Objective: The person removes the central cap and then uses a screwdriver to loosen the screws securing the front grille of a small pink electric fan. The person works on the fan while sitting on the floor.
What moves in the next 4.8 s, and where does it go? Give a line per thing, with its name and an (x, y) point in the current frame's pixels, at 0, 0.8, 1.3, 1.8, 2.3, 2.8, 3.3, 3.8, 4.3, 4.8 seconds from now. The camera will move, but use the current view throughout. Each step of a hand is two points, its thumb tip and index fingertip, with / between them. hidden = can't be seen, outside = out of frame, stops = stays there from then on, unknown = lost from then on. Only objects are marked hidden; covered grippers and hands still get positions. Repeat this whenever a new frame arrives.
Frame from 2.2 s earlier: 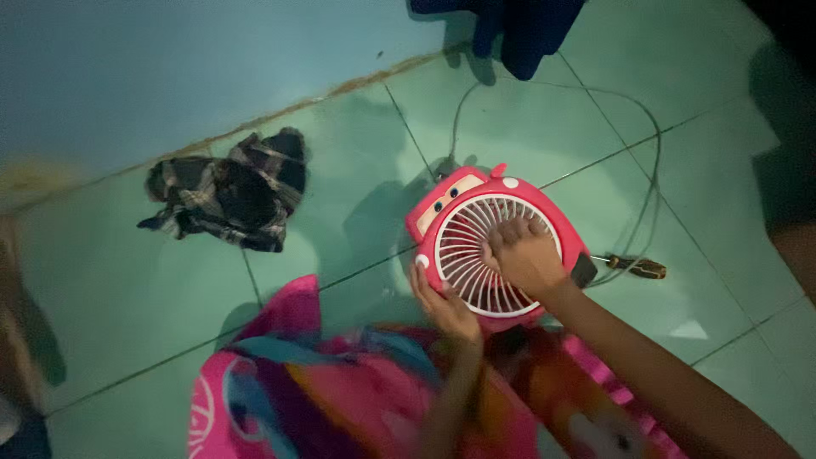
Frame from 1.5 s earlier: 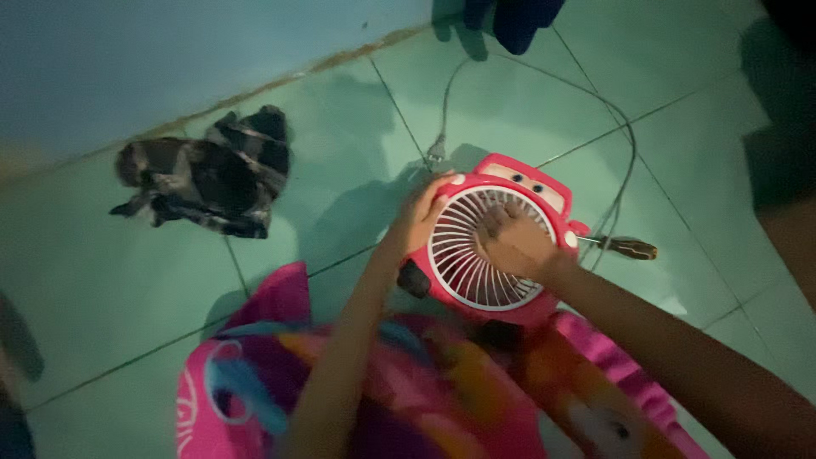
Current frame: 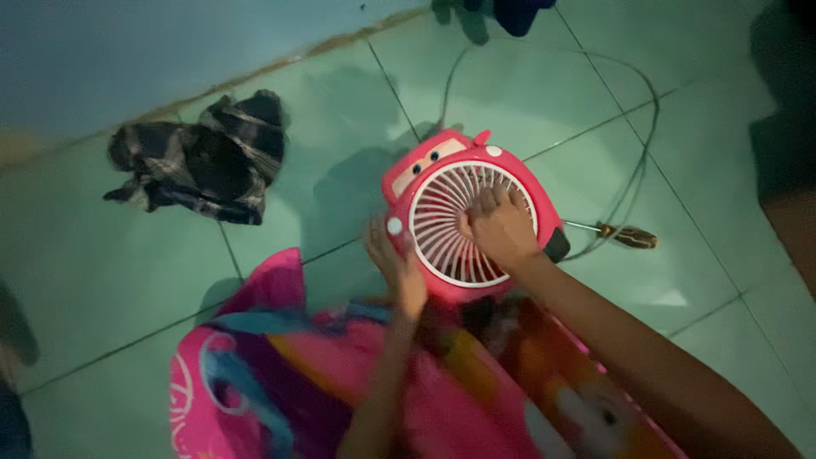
left hand: (408, 234)/(379, 217) (421, 203)/(408, 187) (423, 216)/(414, 182) (461, 237)/(433, 204) (442, 234)/(436, 202) (443, 235)/(434, 202) (451, 234)/(437, 199) (456, 239)/(445, 201) (456, 238)/(441, 201) (457, 242)/(450, 209)
right hand: (464, 217)/(484, 212) (494, 259)/(473, 224) (489, 252)/(485, 222) (492, 246)/(489, 206) (481, 238)/(488, 208) (468, 242)/(470, 219) (461, 229)/(476, 218) (476, 245)/(477, 220) (471, 241)/(476, 221) (469, 240)/(482, 218)

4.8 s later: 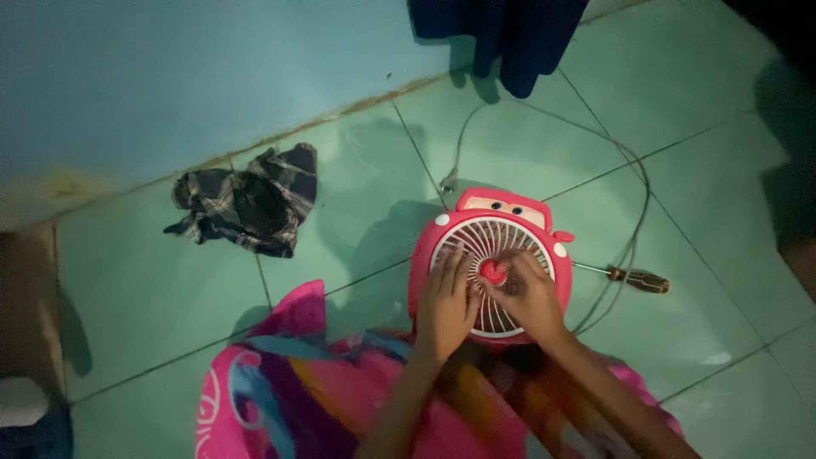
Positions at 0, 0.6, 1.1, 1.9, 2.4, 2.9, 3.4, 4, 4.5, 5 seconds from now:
small round red cap: (492, 272) (489, 271) (490, 268) (490, 270) (489, 272) (489, 277) (492, 270) (465, 259) (477, 265) (522, 283)
left hand: (474, 285)/(468, 253) (472, 276)/(465, 257) (473, 276)/(464, 258) (478, 293)/(462, 259) (474, 279)/(459, 245) (477, 279)/(464, 247) (495, 287)/(489, 252) (466, 266)/(463, 254) (483, 281)/(468, 254) (515, 297)/(514, 274)
right hand: (486, 284)/(498, 262) (483, 285)/(498, 270) (482, 280)/(496, 266) (483, 288)/(493, 268) (482, 288)/(492, 273) (481, 288)/(486, 275) (513, 268)/(523, 250) (525, 262)/(524, 256) (531, 280)/(534, 268) (538, 294)/(527, 291)

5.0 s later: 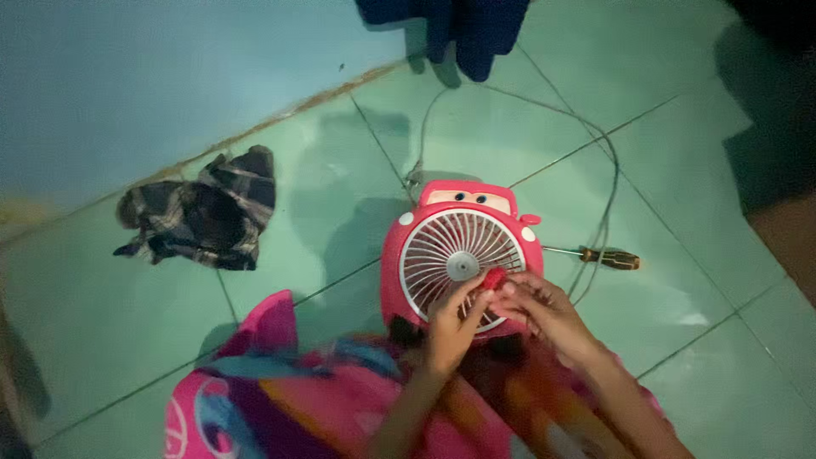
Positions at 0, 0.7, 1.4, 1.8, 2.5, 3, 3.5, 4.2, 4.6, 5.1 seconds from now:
small round red cap: (495, 279) (578, 279) (606, 293) (610, 295) (610, 295) (608, 296) (613, 288) (612, 295) stops
left hand: (488, 295)/(485, 272) (475, 273)/(472, 260) (481, 282)/(478, 250) stops
right hand: (511, 289)/(502, 285) (584, 280)/(584, 273) (613, 293)/(620, 287) (630, 285)/(635, 281) (611, 279)/(634, 256) (609, 302)/(623, 299) (616, 292)/(617, 292) (621, 298)/(622, 290) (616, 294)/(615, 288) (625, 292)/(628, 292)

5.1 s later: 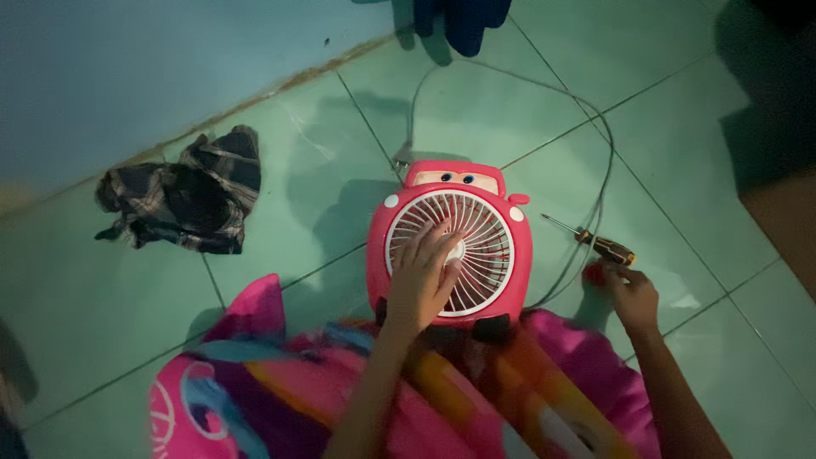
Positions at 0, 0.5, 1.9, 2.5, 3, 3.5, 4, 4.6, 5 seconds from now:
black and orange screwdriver: (598, 244) (598, 244) (520, 223) (486, 224) (478, 230) (466, 235) (467, 243) (468, 230) (463, 234)
left hand: (456, 267)/(458, 231) (454, 269)/(449, 238) (450, 267)/(435, 229) (450, 266)/(435, 227) (451, 264)/(438, 229) (456, 268)/(423, 220) (459, 267)/(429, 218) (434, 235)/(428, 215) (446, 229)/(442, 192)
right hand: (610, 272)/(613, 273) (643, 258)/(647, 252) (521, 223)/(533, 205) (487, 227)/(503, 209) (478, 234)/(491, 218) (455, 251)/(467, 216) (469, 269)/(460, 225) (456, 240)/(473, 196) (456, 234)/(469, 201)

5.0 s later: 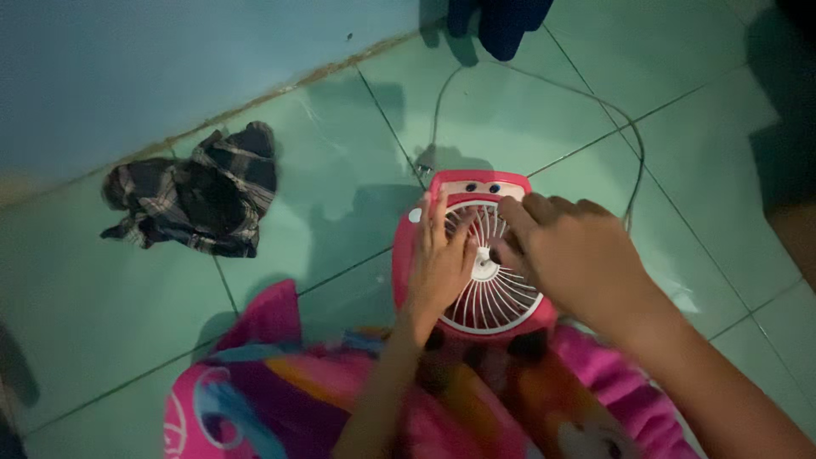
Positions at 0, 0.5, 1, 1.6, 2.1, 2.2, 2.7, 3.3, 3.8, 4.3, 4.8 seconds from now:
left hand: (471, 240)/(469, 203) (467, 250)/(459, 214) (467, 248)/(465, 216) (475, 247)/(473, 212) (464, 254)/(461, 221) (465, 255)/(464, 226) (464, 257)/(466, 230) (471, 258)/(462, 220) (464, 255)/(461, 225) stops
right hand: (494, 251)/(508, 216) (500, 233)/(519, 214) (517, 250)/(539, 224) (492, 238)/(495, 221) (500, 243)/(511, 227) (495, 255)/(519, 224) (511, 238)/(502, 258) (507, 231)/(492, 240) (541, 232)/(537, 216) (539, 226)/(528, 228) (542, 237)/(531, 231)

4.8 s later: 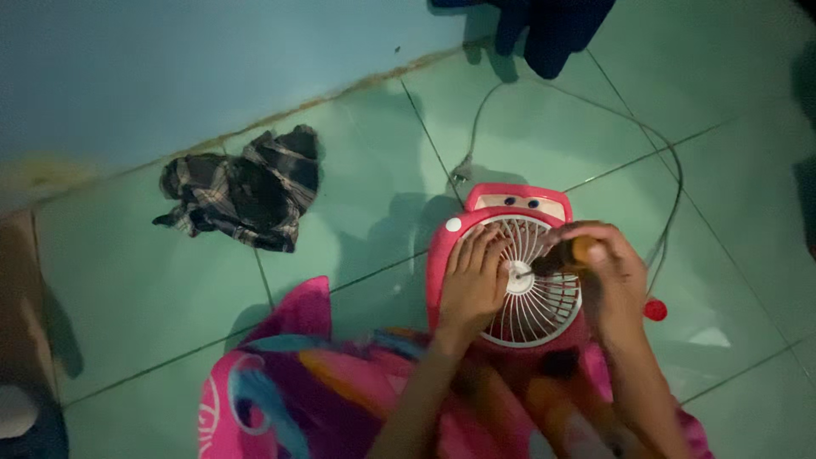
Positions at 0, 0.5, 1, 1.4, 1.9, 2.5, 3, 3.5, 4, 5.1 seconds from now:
black and orange screwdriver: (556, 260) (557, 276) (562, 284) (578, 286) (550, 273) (548, 277) (559, 275) (555, 275) (561, 275) (563, 272)
left hand: (506, 264)/(503, 240) (502, 264)/(500, 239) (503, 266)/(501, 238) (504, 265)/(503, 239) (501, 265)/(491, 233) (502, 264)/(490, 234) (503, 267)/(498, 241) (504, 268)/(499, 240) (506, 266)/(499, 241) (524, 289)/(513, 271)
right hand: (589, 254)/(576, 247) (563, 281)/(581, 255) (583, 295)/(572, 287) (572, 275)/(580, 284) (531, 273)/(575, 250) (541, 295)/(548, 280) (546, 259)/(549, 278) (539, 260)/(543, 276) (549, 254)/(553, 274) (557, 251)/(560, 270)

